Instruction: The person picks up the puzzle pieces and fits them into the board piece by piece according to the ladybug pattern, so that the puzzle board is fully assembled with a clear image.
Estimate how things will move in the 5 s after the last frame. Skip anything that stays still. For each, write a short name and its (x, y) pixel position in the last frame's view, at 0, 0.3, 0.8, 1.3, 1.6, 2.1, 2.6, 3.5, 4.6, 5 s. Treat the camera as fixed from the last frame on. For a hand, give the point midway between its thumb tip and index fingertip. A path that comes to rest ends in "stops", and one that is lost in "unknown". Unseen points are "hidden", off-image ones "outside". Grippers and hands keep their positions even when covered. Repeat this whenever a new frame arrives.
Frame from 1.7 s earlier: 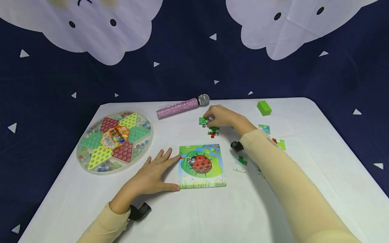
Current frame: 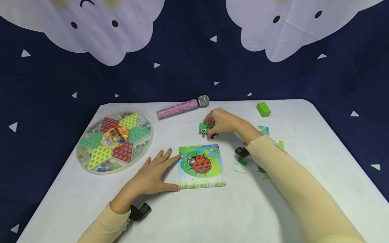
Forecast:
green and blue corner puzzle piece with ladybug antenna: (204, 129) (203, 136) (199, 150) (193, 155) (188, 155) stops
right hand: (206, 129) (206, 136) (202, 150) (197, 156) (193, 156) (190, 157) (188, 156) (215, 136) (238, 128) (239, 128)

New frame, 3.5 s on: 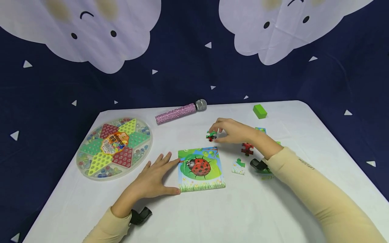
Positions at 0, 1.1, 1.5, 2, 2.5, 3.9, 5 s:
blue and green edge puzzle piece with red tab: hidden (236, 128) (236, 128) (236, 129) (236, 130) (229, 134) (205, 150)
right hand: (213, 138) (235, 129) (237, 130) (237, 130) (237, 131) (231, 135) (206, 152)

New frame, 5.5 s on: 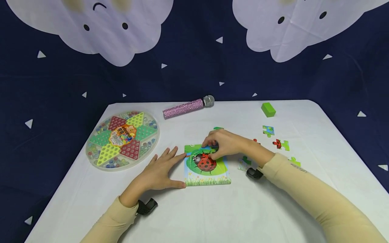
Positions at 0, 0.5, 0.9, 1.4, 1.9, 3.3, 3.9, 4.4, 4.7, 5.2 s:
right hand: (207, 153) (205, 154) (205, 154) (205, 154) (204, 154) (227, 131) (255, 124) (268, 126) (269, 128) (270, 130)

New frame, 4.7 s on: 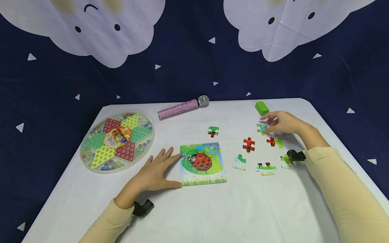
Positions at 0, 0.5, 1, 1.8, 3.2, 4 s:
blue and lime corner puzzle piece: (262, 129) (262, 129) (263, 129) (262, 128) (253, 127) (235, 136)
right hand: (263, 126) (263, 128) (263, 130) (263, 130) (256, 128) (238, 136)

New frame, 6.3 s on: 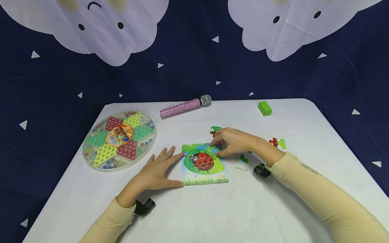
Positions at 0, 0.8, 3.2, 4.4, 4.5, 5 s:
right hand: (214, 152) (214, 153) (215, 131) (218, 129) (216, 130) (214, 132)

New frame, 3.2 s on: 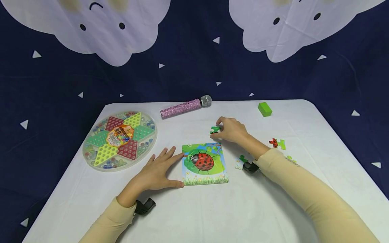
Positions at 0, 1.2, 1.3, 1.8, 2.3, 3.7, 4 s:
green puzzle piece with ladybug face and red tab: (215, 130) (214, 131) (214, 130) (212, 130) (212, 131) (206, 143) (202, 150)
right hand: (215, 131) (218, 130) (216, 130) (214, 132) (213, 132) (207, 143) (203, 151)

